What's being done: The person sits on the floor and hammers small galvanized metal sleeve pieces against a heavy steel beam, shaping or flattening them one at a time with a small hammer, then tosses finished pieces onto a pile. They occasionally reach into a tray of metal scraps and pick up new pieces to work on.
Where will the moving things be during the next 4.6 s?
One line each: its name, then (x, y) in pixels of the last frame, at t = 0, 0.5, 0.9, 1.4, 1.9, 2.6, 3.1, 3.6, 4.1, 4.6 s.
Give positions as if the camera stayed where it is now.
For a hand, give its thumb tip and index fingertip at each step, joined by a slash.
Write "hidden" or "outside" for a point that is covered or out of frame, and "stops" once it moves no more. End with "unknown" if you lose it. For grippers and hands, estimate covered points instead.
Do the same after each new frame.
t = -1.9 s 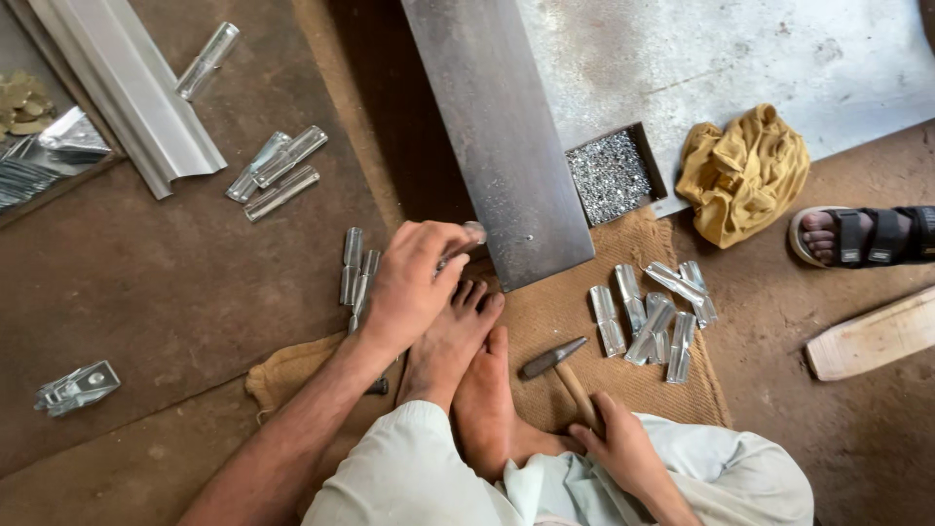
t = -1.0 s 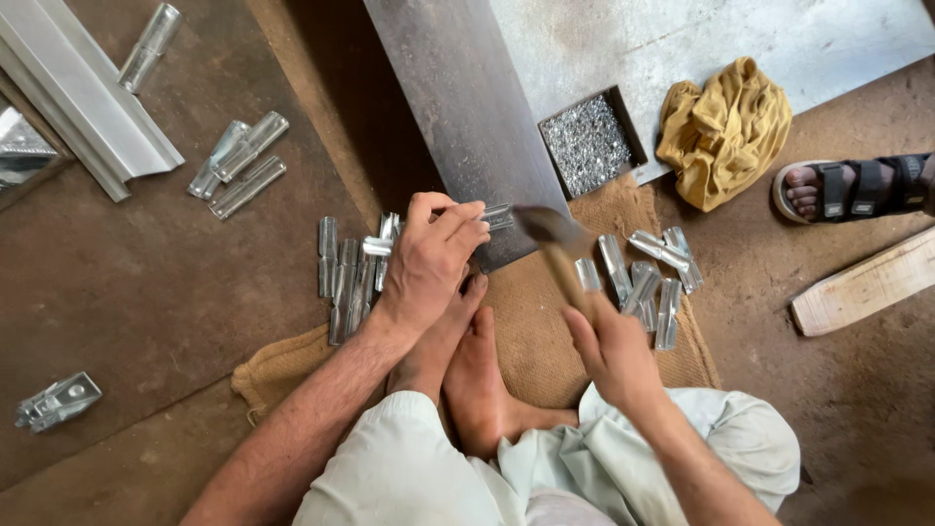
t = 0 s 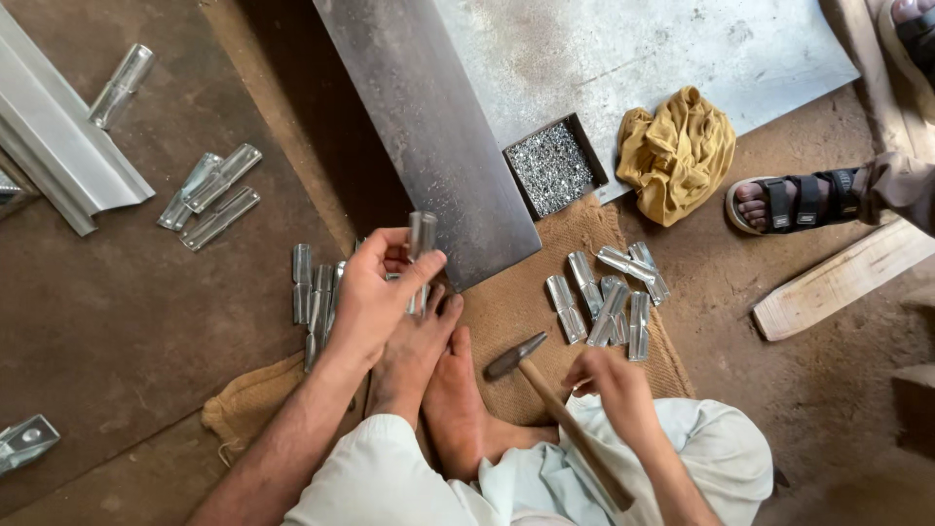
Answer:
small wooden-handled hammer: (562, 416) (562, 416) (562, 416) (546, 358) (512, 272) (578, 347) (566, 402) (566, 402) (566, 402) (555, 385)
galvanized metal sleeve: (421, 260) (382, 244) (406, 229) (405, 220) (407, 222) (391, 214) (183, 187) stops
galvanized metal sleeve: (301, 283) (301, 283) (301, 283) (301, 283) (301, 283) (301, 283) (300, 276) (295, 261) (392, 253) (449, 237)
left hand: (440, 259)/(426, 243) (368, 227)/(376, 234) (391, 209)/(395, 222) (390, 202)/(392, 216) (396, 198)/(396, 214) (379, 185)/(380, 209) (307, 271)/(282, 259) (286, 270)/(298, 256) (402, 265)/(400, 244) (455, 252)/(455, 235)
right hand: (557, 358)/(558, 367) (516, 291)/(514, 284) (489, 304)/(514, 264) (537, 384)/(533, 387) (531, 316)/(542, 340) (569, 360)/(579, 380) (547, 211)/(561, 192) (574, 165)/(574, 161) (503, 248)/(500, 237) (538, 398)/(561, 387)

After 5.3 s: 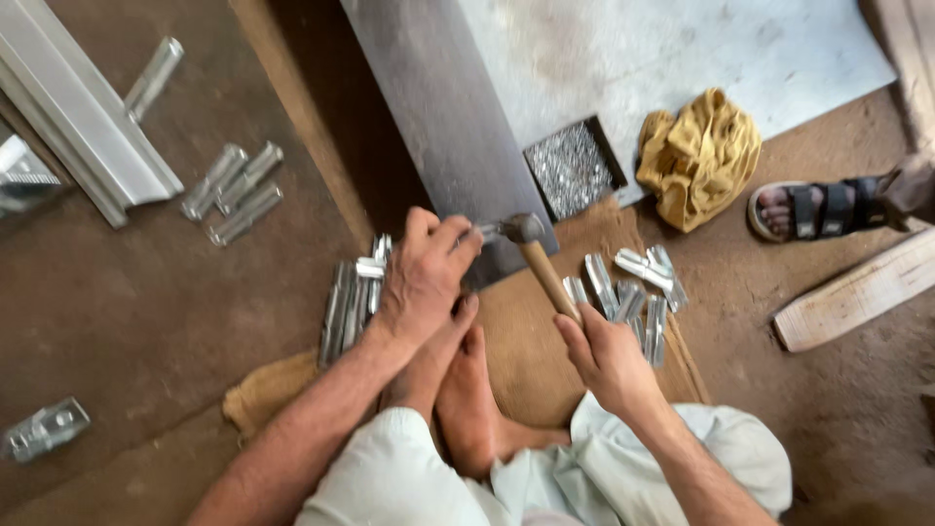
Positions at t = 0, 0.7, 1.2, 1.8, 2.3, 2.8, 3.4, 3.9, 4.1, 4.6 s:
small wooden-handled hammer: (551, 283) (552, 271) (683, 380) (563, 404) (563, 404) (559, 391) (576, 319) (542, 285) (586, 317) (555, 306)
galvanized metal sleeve: (470, 235) (472, 234) (468, 238) (422, 249) (415, 240) (440, 228) stops
left hand: (467, 273)/(475, 235) (467, 254)/(474, 236) (461, 272)/(470, 247) (422, 232)/(423, 231) (394, 222)/(400, 233) (417, 215)/(412, 224) (424, 214)/(415, 225) (425, 212)/(415, 222) (430, 211)/(418, 221) (427, 199)/(414, 210)
right hand: (570, 335)/(585, 355) (568, 321)/(573, 357) (573, 337)/(583, 352) (571, 364)/(558, 354) (501, 281)/(512, 272) (532, 369)/(561, 338) (576, 352)/(580, 374) (558, 334)/(568, 363) (581, 332)/(589, 334) (564, 349)/(575, 357)

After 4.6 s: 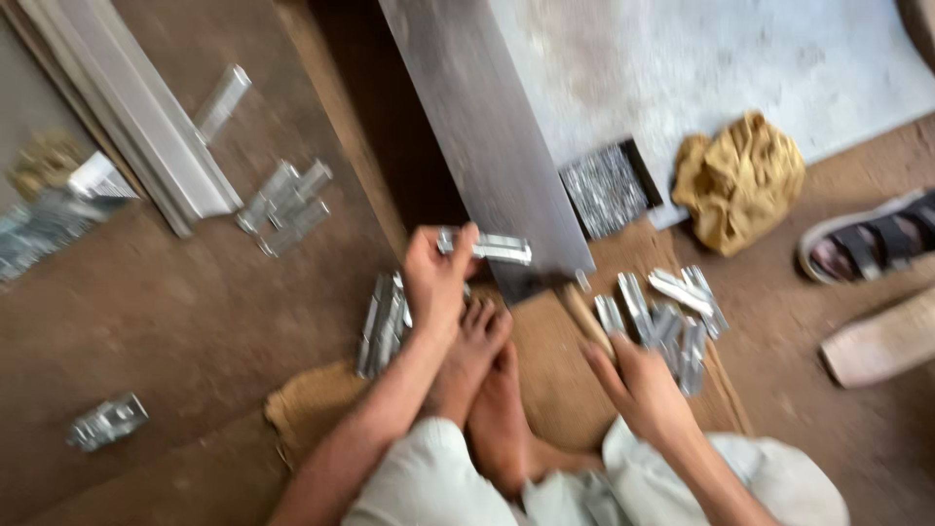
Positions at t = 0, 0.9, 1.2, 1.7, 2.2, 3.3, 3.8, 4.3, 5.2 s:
small wooden-handled hammer: (589, 324) (602, 427) (602, 427) (602, 427) (607, 394) (613, 325) (581, 402) (605, 439) (608, 335)
galvanized metal sleeve: (484, 245) (316, 209) stops
galvanized metal sleeve: hidden (416, 294) (444, 279) (478, 242) (501, 250) (502, 253) (470, 263) (444, 245) (475, 247)
left hand: (466, 217)/(453, 228) (435, 292)/(420, 277) (446, 294)/(451, 270) (481, 266)/(489, 243) (493, 273)/(499, 253) (498, 281)/(509, 251) (466, 245)/(464, 244) (425, 231)/(430, 239) (463, 232)/(462, 242)
right hand: (597, 369)/(608, 377) (556, 312)/(553, 302) (559, 249)/(549, 246) (540, 290)/(559, 257) (589, 413)/(591, 419) (604, 353)/(610, 372) (574, 376)/(575, 373) (520, 279)/(536, 264) (608, 369)/(614, 387)

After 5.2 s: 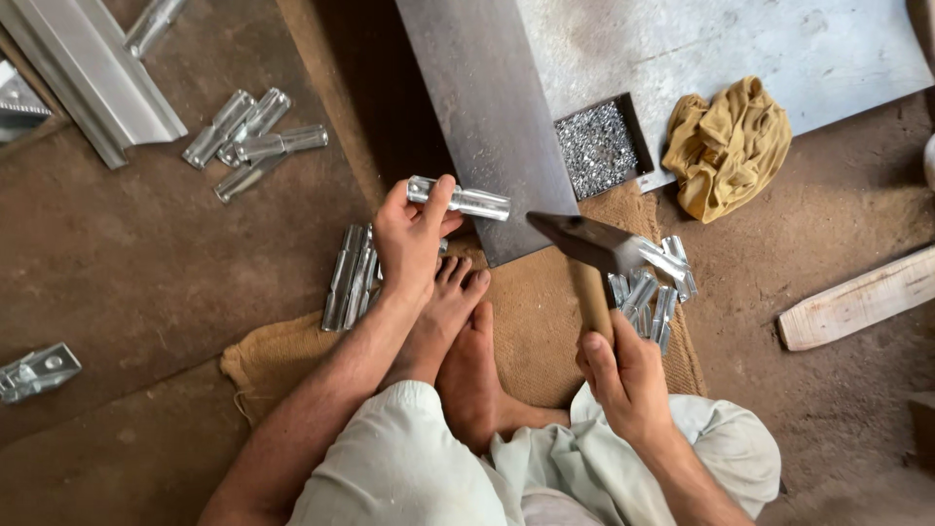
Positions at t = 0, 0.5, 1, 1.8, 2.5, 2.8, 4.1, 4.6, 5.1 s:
small wooden-handled hammer: (592, 300) (643, 288) (572, 363) (574, 400) (574, 400) (569, 382) (674, 300) (579, 362) (566, 394)
galvanized metal sleeve: (459, 199) (472, 199) (327, 138) (206, 119) stops
galvanized metal sleeve: (413, 241) (413, 241) (413, 241) (405, 245) (469, 206) (492, 207) (494, 210) (487, 215) (446, 219)
left hand: (446, 182)/(444, 194) (459, 187)/(456, 195) (298, 117)/(317, 136) (409, 259)/(413, 238) (469, 227)/(478, 209) (485, 227)/(490, 211) (486, 238)/(495, 212) (486, 231)/(481, 194) (438, 205)/(436, 210)
right hand: (588, 334)/(591, 351) (618, 315)/(621, 318) (564, 367)/(569, 389) (538, 257)/(546, 261) (524, 273)/(553, 241) (551, 393)/(558, 380) (629, 328)/(634, 332) (562, 367)/(575, 383) (540, 303)/(530, 290)

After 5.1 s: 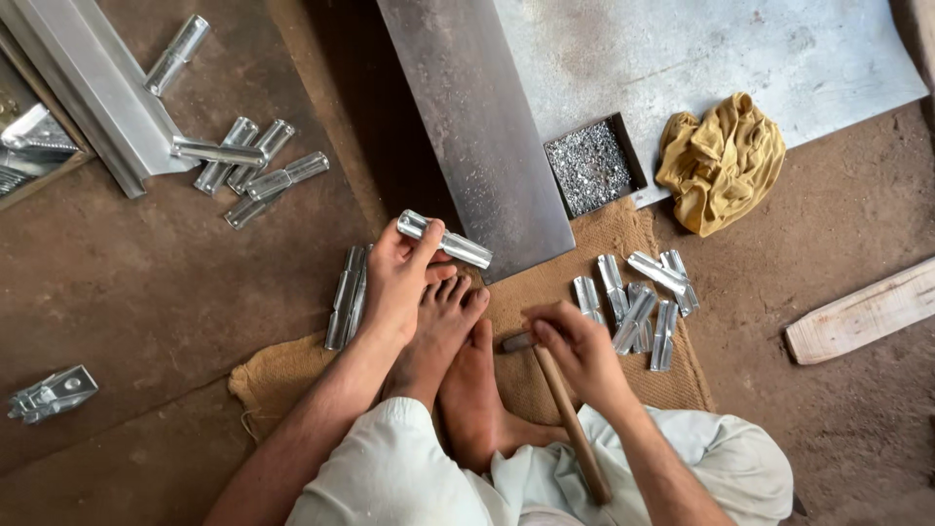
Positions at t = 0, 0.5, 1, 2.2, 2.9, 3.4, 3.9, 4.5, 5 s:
small wooden-handled hammer: (565, 409) (565, 409) (562, 378) (561, 273) (556, 387) (575, 409) (574, 395) (572, 274) (628, 343)
galvanized metal sleeve: (444, 240) (433, 214) (456, 215) (455, 214) (285, 172) stops
galvanized metal sleeve: hidden hidden hidden hidden (392, 248) (419, 249) (490, 230) stops
left hand: (437, 226)/(435, 231) (415, 201)/(418, 210) (440, 203)/(441, 212) (448, 195)/(445, 205) (413, 253)/(387, 245) (428, 254)/(426, 234) (490, 246)/(491, 231) (487, 256)/(489, 237) (479, 276)/(487, 243)
right hand: (539, 320)/(530, 307) (529, 257)/(528, 240) (549, 389)/(554, 387) (571, 319)/(588, 327) (542, 351)/(541, 346) (512, 250)/(527, 238) (550, 404)/(557, 398) (591, 328)/(599, 344) (579, 327)/(606, 359)

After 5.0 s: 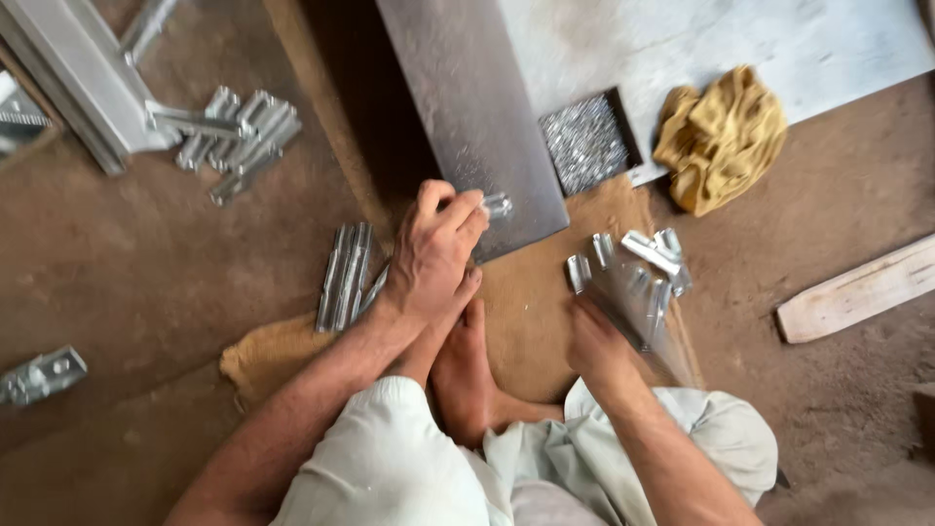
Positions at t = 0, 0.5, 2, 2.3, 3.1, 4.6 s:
small wooden-handled hammer: (621, 321) (569, 395) (564, 275) (546, 258) (616, 308) (568, 390)
galvanized metal sleeve: (476, 209) (443, 219) (448, 191) (444, 191) (449, 191) (217, 109)
left hand: (471, 254)/(479, 220) (455, 215)/(441, 198) (442, 168)/(440, 179) (442, 172)/(437, 183) (451, 166)/(446, 182) (456, 225)/(455, 203)
right hand: (572, 305)/(599, 337) (568, 332)/(554, 315) (575, 328)/(564, 345) (560, 304)/(568, 329) (589, 299)/(606, 317) (538, 313)/(572, 266)

